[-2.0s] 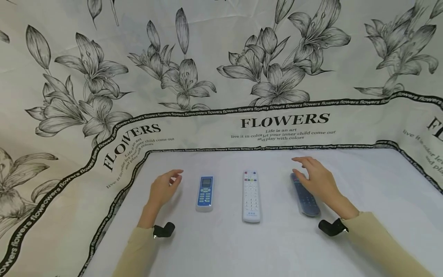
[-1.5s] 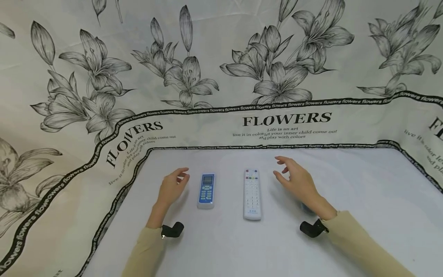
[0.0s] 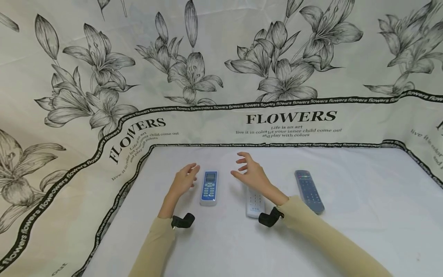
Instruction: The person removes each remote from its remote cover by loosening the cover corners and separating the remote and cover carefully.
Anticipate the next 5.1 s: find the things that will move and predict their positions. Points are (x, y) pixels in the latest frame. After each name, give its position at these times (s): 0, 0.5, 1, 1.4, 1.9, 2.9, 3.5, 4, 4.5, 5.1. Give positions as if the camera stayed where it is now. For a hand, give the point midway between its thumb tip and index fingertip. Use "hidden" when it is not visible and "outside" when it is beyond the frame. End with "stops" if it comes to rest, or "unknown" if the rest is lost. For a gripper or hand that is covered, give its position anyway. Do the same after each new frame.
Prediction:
left hand: (205, 164) (208, 166) (208, 171) (210, 173) (211, 175) stops
right hand: (241, 162) (232, 165) (228, 170) (225, 174) (224, 176) stops

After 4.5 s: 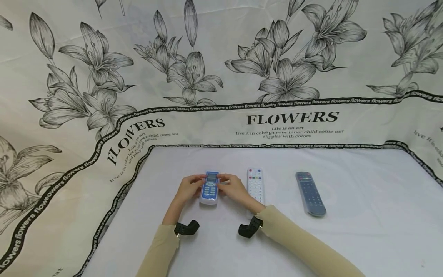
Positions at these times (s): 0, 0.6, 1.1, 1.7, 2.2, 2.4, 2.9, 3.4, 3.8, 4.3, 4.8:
small blue and white remote: (210, 187) (210, 183) (208, 180) (208, 174) (210, 173) (211, 173) (211, 177) (210, 178) (209, 179) (209, 181) (208, 184)
small clear silicone remote cover: (210, 189) (210, 185) (208, 182) (208, 174) (210, 173) (211, 174) (211, 177) (210, 178) (209, 179) (209, 181) (208, 184)
right hand: (224, 180) (225, 180) (222, 178) (222, 174) (223, 171) (223, 170) (224, 168) (223, 170) (223, 172) (223, 174) (222, 177)

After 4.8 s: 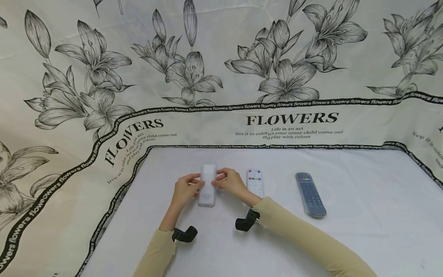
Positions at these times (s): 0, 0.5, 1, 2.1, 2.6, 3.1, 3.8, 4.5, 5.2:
left hand: (209, 178) (209, 179) (210, 179) (208, 179) (210, 172) (213, 174) (212, 172) (212, 169) (209, 172)

